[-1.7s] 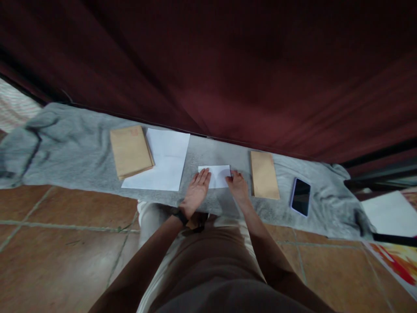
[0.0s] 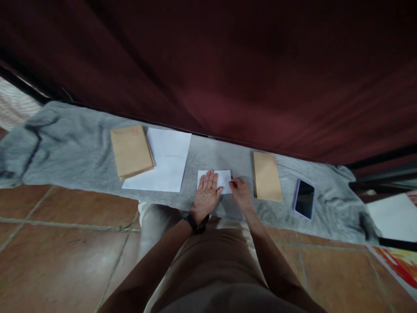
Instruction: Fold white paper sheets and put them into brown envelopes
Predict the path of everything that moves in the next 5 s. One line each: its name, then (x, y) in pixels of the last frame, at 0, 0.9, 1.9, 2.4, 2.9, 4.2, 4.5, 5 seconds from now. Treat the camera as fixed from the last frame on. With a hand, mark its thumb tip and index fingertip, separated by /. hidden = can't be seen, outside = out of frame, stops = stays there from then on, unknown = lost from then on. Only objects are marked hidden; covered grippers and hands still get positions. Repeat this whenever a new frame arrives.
folded white paper sheet: (216, 181) (213, 181) (212, 181) (213, 180) (214, 182) (219, 163) (217, 177) (215, 178)
left hand: (221, 189)/(217, 175) (209, 189)/(206, 175) (219, 191)/(219, 178) (217, 193)/(218, 179) (210, 193)/(206, 177) (203, 171)/(204, 173) (204, 193)/(212, 189) (221, 190)/(222, 178)
right hand: (231, 183)/(229, 182) (216, 187)/(218, 175) (225, 184)/(222, 173) (221, 185)/(221, 174) (225, 185)/(227, 173) (243, 176)/(240, 170) (239, 178)/(236, 173) (231, 185)/(229, 177)

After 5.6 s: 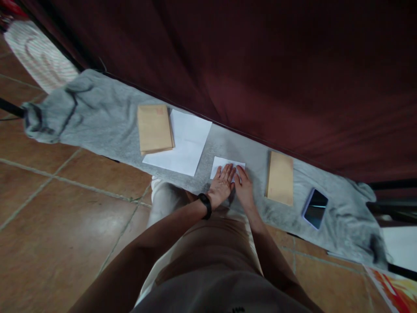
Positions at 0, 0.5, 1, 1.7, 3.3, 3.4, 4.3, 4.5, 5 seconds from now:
folded white paper sheet: (227, 170) (228, 168) (232, 167) (236, 168) (241, 170) stops
brown envelope: (154, 128) (154, 128) hidden hidden hidden hidden (194, 157) (195, 160) (200, 162)
left hand: (232, 184)/(236, 171) (232, 185)/(235, 179) (225, 180)/(226, 166) (217, 174)/(213, 161) unknown
right hand: (237, 176)/(235, 167) (234, 177)/(235, 167) (233, 178)/(236, 167) (240, 179)/(246, 168) (240, 178)/(246, 168) (240, 179)/(246, 168) (226, 174)/(224, 167) (219, 173)/(215, 170) (219, 176)/(216, 175)

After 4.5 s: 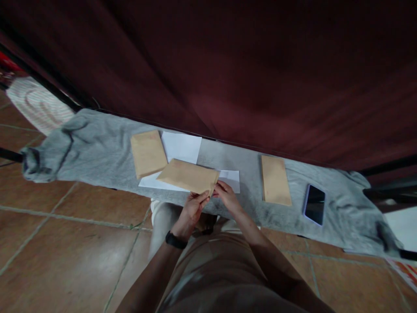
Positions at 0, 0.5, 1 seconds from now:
brown envelope: (188, 177) (193, 177) (198, 179)
left hand: (211, 193)/(205, 190) (213, 193)/(209, 192) (212, 200)/(213, 178)
right hand: (213, 185)/(210, 183) (213, 187)/(211, 187) (221, 189)/(218, 188)

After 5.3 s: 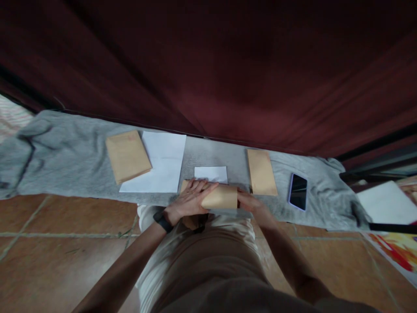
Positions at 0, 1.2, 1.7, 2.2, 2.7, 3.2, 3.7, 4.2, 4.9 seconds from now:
folded white paper sheet: (210, 176) (210, 176) (213, 177) (230, 170) (227, 180) (225, 185) (225, 186) hidden hidden
brown envelope: (209, 195) (190, 190) (179, 192) (180, 191) (181, 191) (187, 193) (193, 191) (196, 190) (200, 185)
left hand: (208, 210)/(217, 184) (194, 200)/(185, 175) (183, 200)/(178, 177) (183, 201)/(176, 177) (186, 200)/(182, 176) (193, 203)/(189, 177) (197, 202)/(195, 176) (200, 201)/(200, 174) (203, 196)/(204, 172)

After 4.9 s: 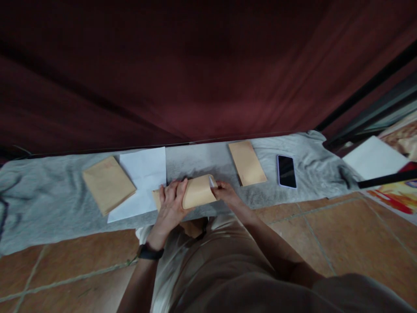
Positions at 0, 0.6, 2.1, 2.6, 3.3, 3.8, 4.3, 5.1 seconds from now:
brown envelope: (186, 194) (189, 190) (198, 181) stops
left hand: (192, 203)/(186, 180) (192, 202)/(189, 180) (205, 171)/(202, 161) (208, 191)/(208, 179) (201, 208)/(204, 201) (201, 207)/(201, 199) (197, 201)/(196, 195) (202, 215)/(205, 200)

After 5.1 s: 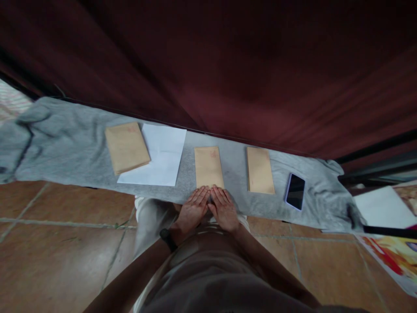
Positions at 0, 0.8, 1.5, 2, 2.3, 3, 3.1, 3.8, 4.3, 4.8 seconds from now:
brown envelope: (209, 170) (209, 171) (213, 161) (213, 170) stops
left hand: (205, 205)/(212, 192) (201, 202)/(204, 193) (214, 186)/(212, 175) (218, 186)/(219, 172) (219, 186)/(222, 175) (219, 159)/(217, 149) (218, 159)/(217, 149) (225, 190)/(229, 179) (228, 210)/(228, 195) (219, 213)/(222, 197)
right hand: (210, 205)/(209, 190) (209, 206)/(209, 191) (221, 189)/(217, 181) (218, 190)/(218, 194) (226, 193)/(220, 190) (216, 196)/(218, 182) (216, 196)/(218, 182) (229, 191)/(226, 181) (218, 187)/(211, 183) (230, 180)/(226, 176)

